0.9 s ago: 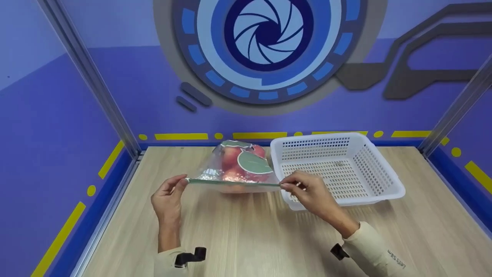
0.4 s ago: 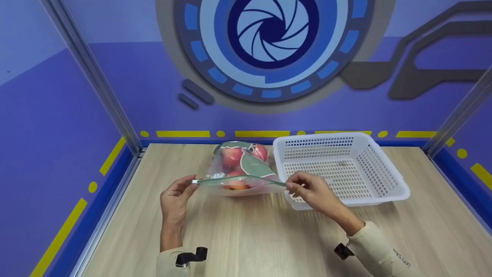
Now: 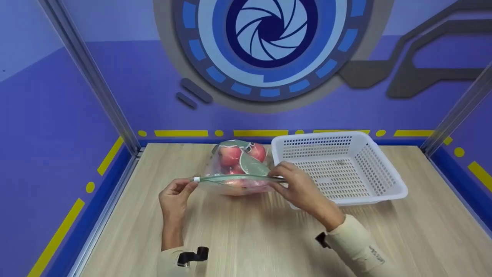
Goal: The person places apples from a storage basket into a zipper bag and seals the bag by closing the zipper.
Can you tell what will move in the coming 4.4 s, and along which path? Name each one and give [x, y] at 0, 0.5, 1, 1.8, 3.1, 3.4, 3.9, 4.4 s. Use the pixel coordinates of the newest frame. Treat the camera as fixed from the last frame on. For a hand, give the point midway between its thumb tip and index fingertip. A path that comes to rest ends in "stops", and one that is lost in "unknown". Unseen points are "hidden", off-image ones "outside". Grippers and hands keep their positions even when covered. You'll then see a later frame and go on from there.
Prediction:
clear zipper bag of red apples: [239, 168] [240, 166] [242, 169] [239, 169] [232, 171] [231, 171] [234, 175] [234, 179]
left hand: [198, 184] [204, 186] [207, 188] [201, 186] [179, 184] [177, 184] [182, 193] [186, 202]
right hand: [270, 183] [223, 186] [211, 188] [227, 185] [267, 182] [267, 189] [273, 206] [272, 223]

